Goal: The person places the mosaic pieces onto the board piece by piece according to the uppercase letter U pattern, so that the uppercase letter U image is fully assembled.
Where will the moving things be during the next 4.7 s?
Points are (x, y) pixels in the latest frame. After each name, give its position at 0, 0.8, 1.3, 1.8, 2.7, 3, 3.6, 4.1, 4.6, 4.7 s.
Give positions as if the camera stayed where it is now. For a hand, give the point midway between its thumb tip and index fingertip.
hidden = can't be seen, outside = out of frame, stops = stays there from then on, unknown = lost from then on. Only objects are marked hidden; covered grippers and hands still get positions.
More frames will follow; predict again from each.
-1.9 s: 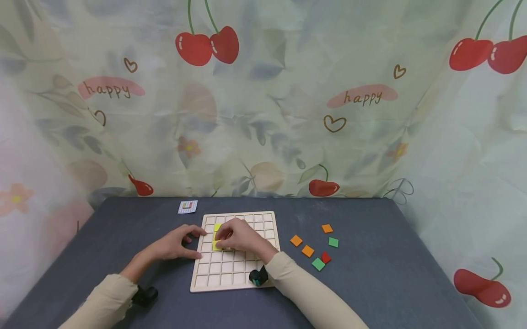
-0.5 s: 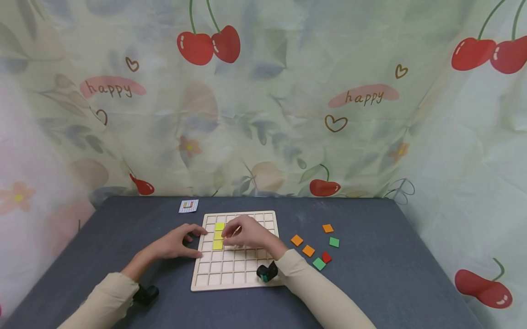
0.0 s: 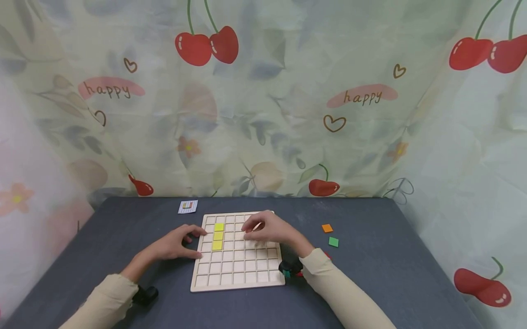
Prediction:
red quarter-circle tile: (300, 274) (300, 274) (300, 274) (300, 274) (300, 274) (300, 274) (300, 272) (299, 271) (292, 269) (290, 269)
right hand: (245, 231) (279, 234) (296, 242) (303, 255) (300, 265) (299, 267) (299, 269) (298, 267) (290, 266) (288, 265)

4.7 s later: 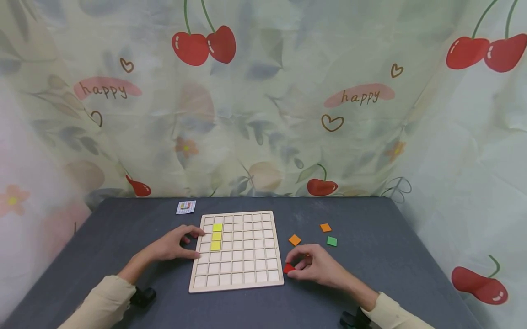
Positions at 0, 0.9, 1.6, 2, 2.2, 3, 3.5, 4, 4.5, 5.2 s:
red quarter-circle tile: (288, 269) (276, 263) (263, 262) (250, 261) (245, 255) (230, 250) (222, 250) (216, 253) stops
right hand: (287, 265) (274, 260) (260, 256) (251, 255) (245, 250) (229, 243) (221, 244) (216, 246) stops

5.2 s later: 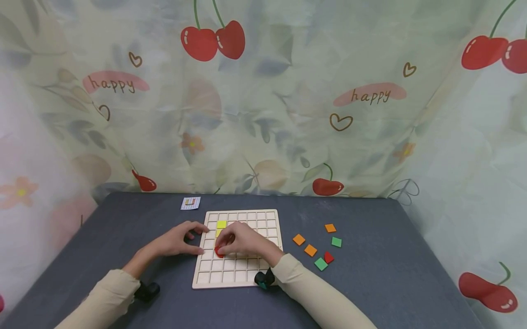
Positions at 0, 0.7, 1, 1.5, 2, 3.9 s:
right hand: (219, 247) (221, 245) (226, 241) (241, 238) (264, 236) (325, 249)

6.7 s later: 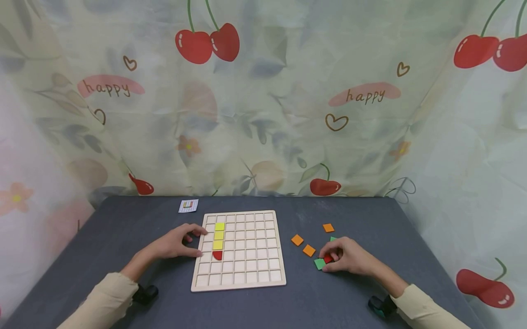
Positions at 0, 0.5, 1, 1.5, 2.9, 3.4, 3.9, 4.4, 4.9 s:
green square tile: (319, 263) (317, 261) (312, 255) (304, 249) (270, 243) (251, 245) (235, 250) (228, 252) (227, 255)
right hand: (318, 261) (316, 258) (312, 252) (305, 248) (271, 239) (251, 241) (236, 245) (228, 246) (228, 249)

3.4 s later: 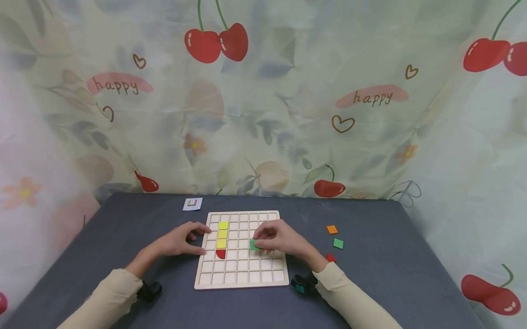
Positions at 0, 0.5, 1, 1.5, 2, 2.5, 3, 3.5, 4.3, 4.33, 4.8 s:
green square tile: (254, 245) (239, 249) (231, 251) stops
right hand: (255, 240) (240, 244) (232, 245) (231, 248) (231, 249) (231, 249) (233, 246) (251, 239) (298, 240) (300, 240) (325, 242)

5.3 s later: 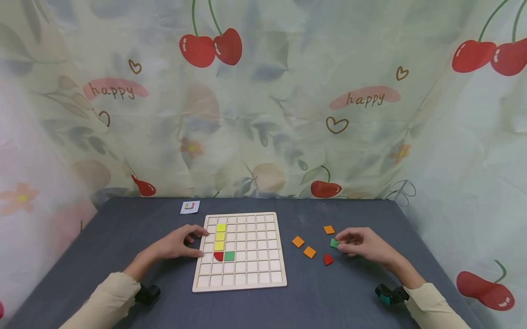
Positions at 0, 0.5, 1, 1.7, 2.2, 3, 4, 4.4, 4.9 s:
green square tile: (334, 243) (334, 243) (334, 243) (336, 243) (334, 242) (322, 237) (299, 237) (287, 238) (269, 242)
right hand: (335, 241) (335, 238) (332, 240) (332, 242) (331, 240) (319, 234) (298, 233) (287, 234) (267, 237)

